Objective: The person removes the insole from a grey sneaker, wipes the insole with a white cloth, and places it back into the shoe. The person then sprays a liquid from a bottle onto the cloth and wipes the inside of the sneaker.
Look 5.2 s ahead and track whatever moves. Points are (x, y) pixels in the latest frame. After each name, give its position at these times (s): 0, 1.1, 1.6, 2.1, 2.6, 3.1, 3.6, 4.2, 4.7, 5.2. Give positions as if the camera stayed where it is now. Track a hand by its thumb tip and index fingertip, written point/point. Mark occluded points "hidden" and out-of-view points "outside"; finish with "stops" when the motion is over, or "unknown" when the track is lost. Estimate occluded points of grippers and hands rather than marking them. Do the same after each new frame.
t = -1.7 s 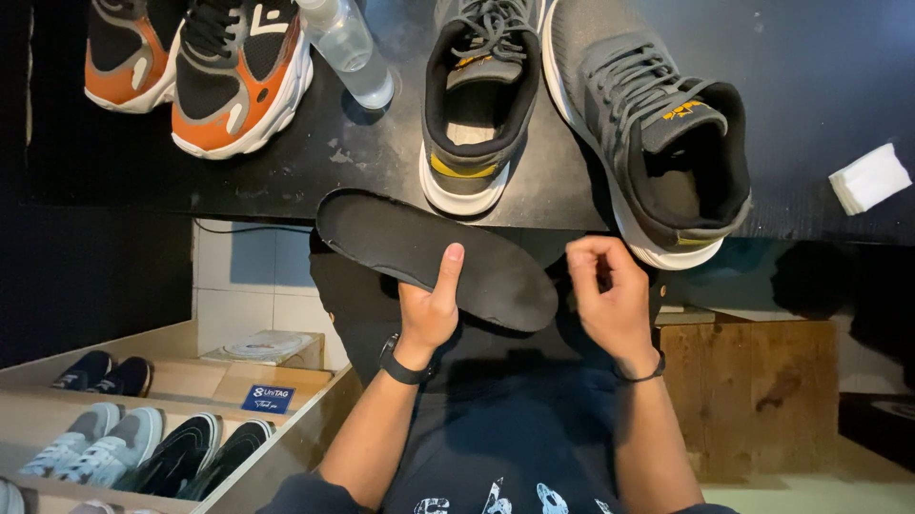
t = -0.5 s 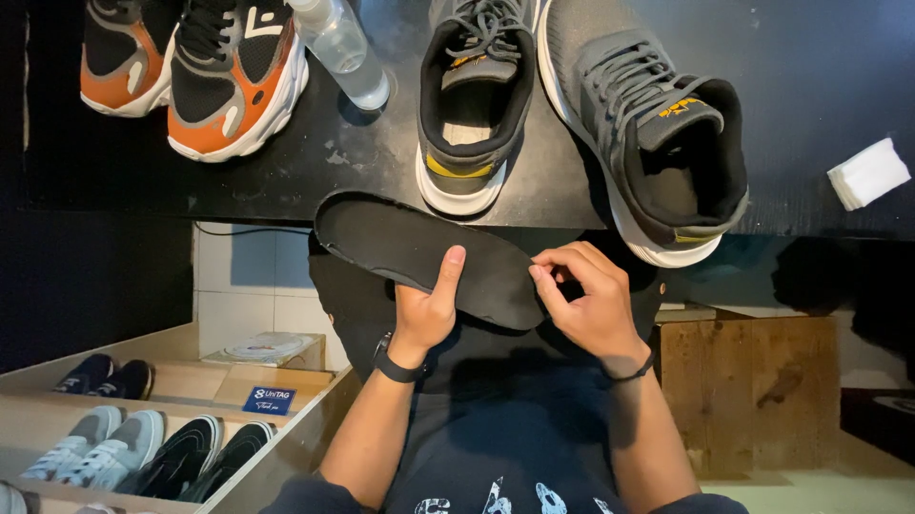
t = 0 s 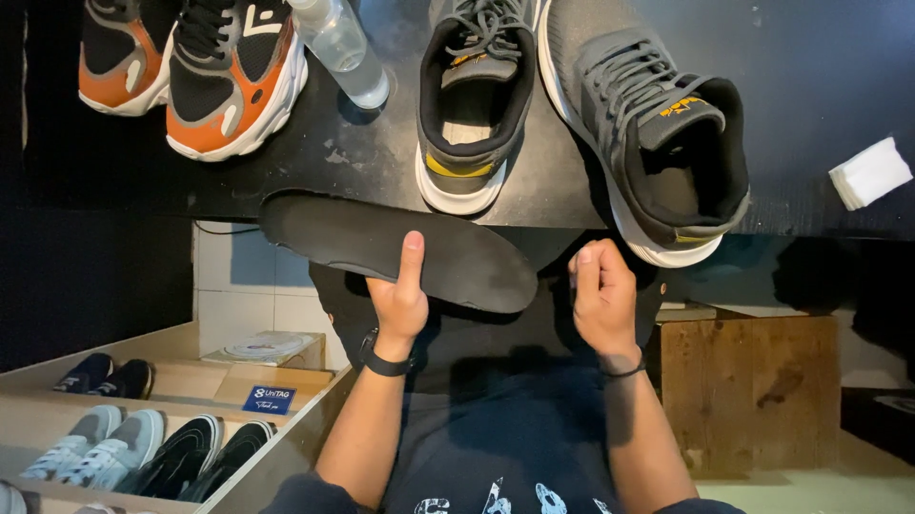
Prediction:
black insole: (400, 251) (470, 256) (469, 258) (470, 259) (476, 254) (477, 253) (477, 253) (475, 252) (477, 254) (477, 235)
left hand: (409, 244)/(395, 215) (436, 243)/(436, 220) (442, 256)/(441, 235) (442, 259)/(445, 237) (442, 252)/(443, 223) (446, 254)/(450, 235) (455, 267)/(458, 257) (453, 265)/(468, 271) (453, 256)/(461, 283) (486, 300)/(476, 283)
right hand: (591, 248)/(574, 273) (548, 274)/(552, 263) (544, 275)/(550, 265) (546, 274)/(552, 265) (552, 275)/(558, 265) (552, 275)/(558, 267) (554, 274)/(561, 266) (554, 274)/(560, 266) (560, 271)/(563, 267) (564, 270)/(570, 259)

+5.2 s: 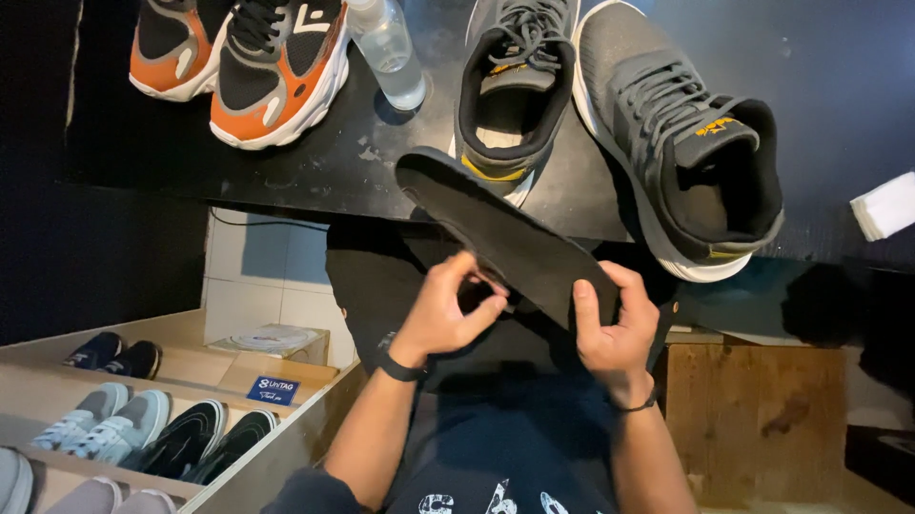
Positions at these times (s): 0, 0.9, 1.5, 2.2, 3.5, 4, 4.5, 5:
black insole: (503, 238) (493, 243) (497, 258) (511, 258) (513, 256) (521, 259) stops
left hand: (508, 302)/(499, 285) (526, 296)/(528, 291) (408, 212)/(422, 253) (415, 210)/(410, 225) (400, 213)/(405, 210) (392, 214)/(403, 217) (400, 213)/(402, 213) (394, 221)/(399, 226)
right hand: (587, 278)/(593, 267) (573, 280)/(578, 268) (573, 295)/(584, 276) (589, 295)/(601, 280) (593, 297)/(605, 284) (599, 299)/(613, 285) stops

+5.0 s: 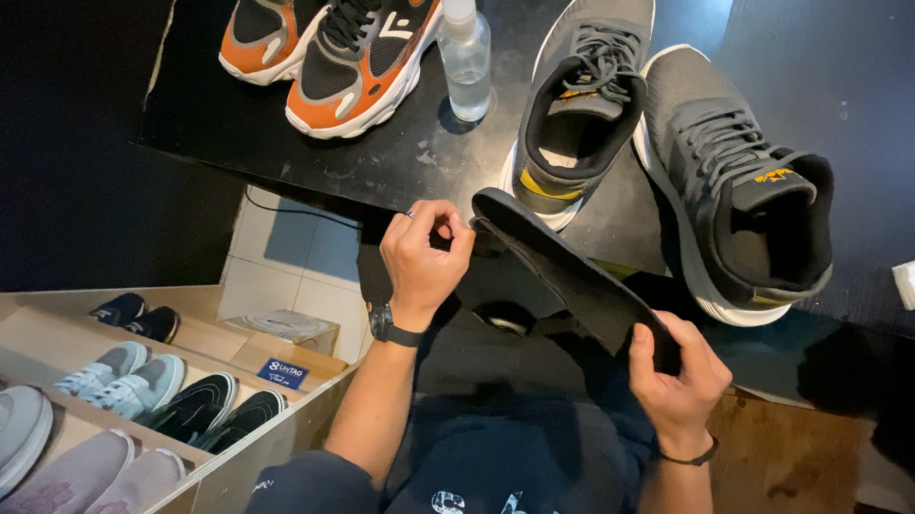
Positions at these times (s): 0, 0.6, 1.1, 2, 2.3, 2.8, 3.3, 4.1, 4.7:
left hand: (450, 222)/(456, 227) (474, 223)/(474, 228) (457, 224)/(467, 225) (474, 221)/(474, 230) (470, 229)/(471, 236) (467, 229)/(475, 231) (481, 229)/(484, 234) (481, 224)/(474, 239) (469, 221)/(472, 227)
right hand: (643, 328)/(655, 319) (644, 328)/(658, 321) (641, 330)/(650, 319) (642, 331)/(658, 320) (647, 328)/(662, 314) (647, 332)/(667, 322) (645, 332)/(657, 324) (642, 335)/(653, 327) (618, 336)/(639, 320)

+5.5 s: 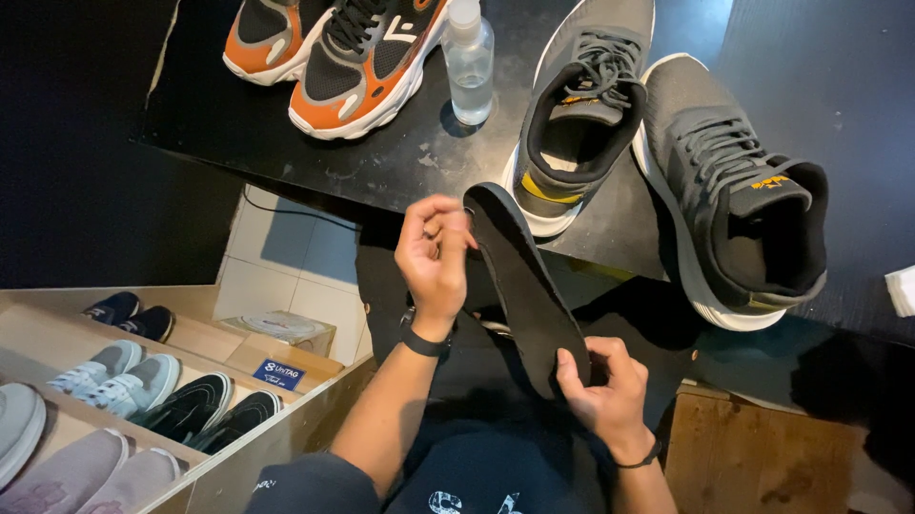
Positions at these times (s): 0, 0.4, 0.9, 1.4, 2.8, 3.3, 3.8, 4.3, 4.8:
black insole: (526, 290) (533, 299) (542, 299) (574, 328) (444, 164) (553, 242) (574, 257) (643, 277) (677, 291)
left hand: (453, 217)/(456, 209) (459, 238)/(482, 215) (467, 237)/(486, 222) (471, 302)/(543, 310) (481, 267)/(538, 258) (538, 301)/(559, 306) (550, 312)/(568, 316) (577, 271)/(558, 293) (569, 103)/(594, 78)
right hand: (564, 355)/(583, 351) (585, 349)/(597, 340) (597, 346)/(613, 332) (658, 326)/(657, 308) (552, 340)/(544, 284) (643, 282)/(612, 309) (654, 282)/(619, 316) (661, 294)/(650, 291) (658, 380)/(739, 281)

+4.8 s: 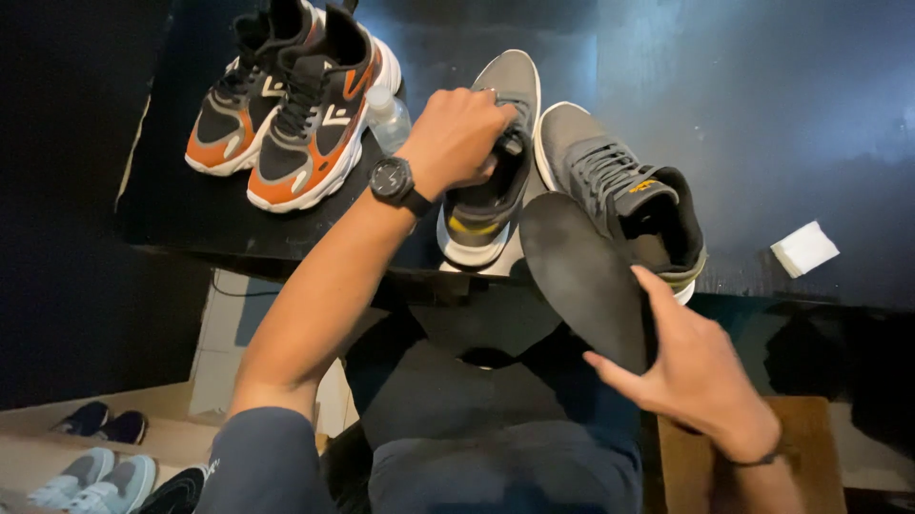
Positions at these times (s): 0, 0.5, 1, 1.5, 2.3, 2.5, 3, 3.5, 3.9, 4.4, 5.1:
black insole: (589, 283) (655, 256) (559, 248) (575, 245) (551, 248) (545, 253) hidden hidden hidden hidden hidden
grey sneaker with yellow accents: (490, 164) (514, 235) (516, 236) (516, 229) (514, 231) (512, 231) (513, 229) (520, 227) (519, 224) (528, 224) (554, 177)
left hand: (477, 151)/(491, 129) (527, 209)/(507, 190) (548, 211)/(511, 205) (546, 200)/(505, 210) (540, 205)/(512, 203) (540, 208)/(514, 204) (541, 207)/(517, 203) (536, 201)/(518, 199) (534, 203)/(523, 194) (544, 197)/(529, 189) (624, 281)/(565, 259)
right hand: (591, 361)/(634, 265) (684, 320)/(701, 215) (589, 260)/(604, 252) (610, 296)/(637, 254) (585, 287)/(571, 272) (566, 281)/(584, 299) (555, 274)/(561, 278) (541, 269)/(531, 242) (521, 249)/(525, 240) (538, 243)/(536, 237) (797, 259)/(849, 232)

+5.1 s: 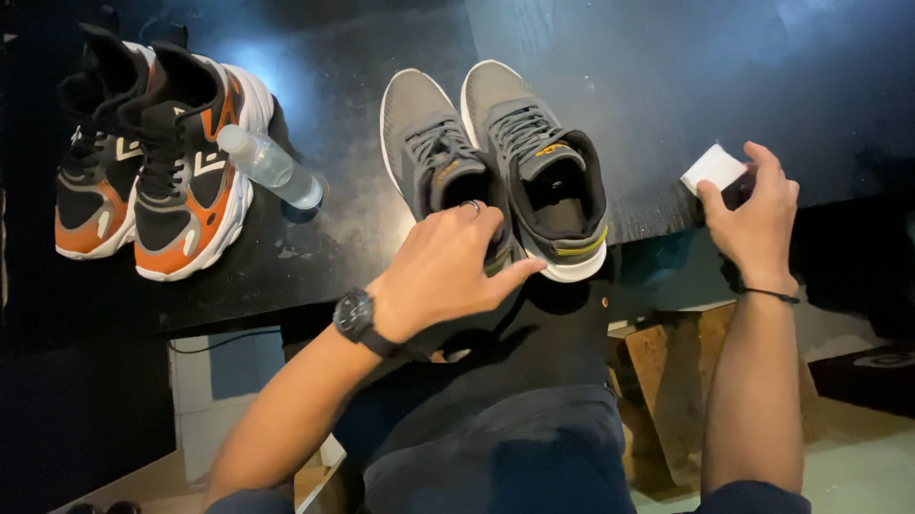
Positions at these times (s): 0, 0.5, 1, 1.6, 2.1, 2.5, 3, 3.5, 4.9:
folded white cloth: (713, 171) (681, 190) (404, 294) (361, 286) (364, 289) (369, 286) (372, 286) (378, 294) (310, 279)
left hand: (537, 263)/(477, 255) (525, 263)/(462, 257) (386, 343)/(388, 319) (364, 307)/(360, 306) (365, 309)/(361, 312) (373, 306)/(368, 309) (375, 306)/(370, 311) (364, 310)/(364, 314) (308, 278)/(306, 270)
right hand: (706, 186)/(747, 149) (680, 186)/(685, 169) (399, 299)/(409, 272) (375, 305)/(372, 296) (381, 302)/(379, 307) (383, 304)/(383, 306) (383, 300)/(384, 304) (405, 293)/(406, 300) (318, 262)/(316, 254)

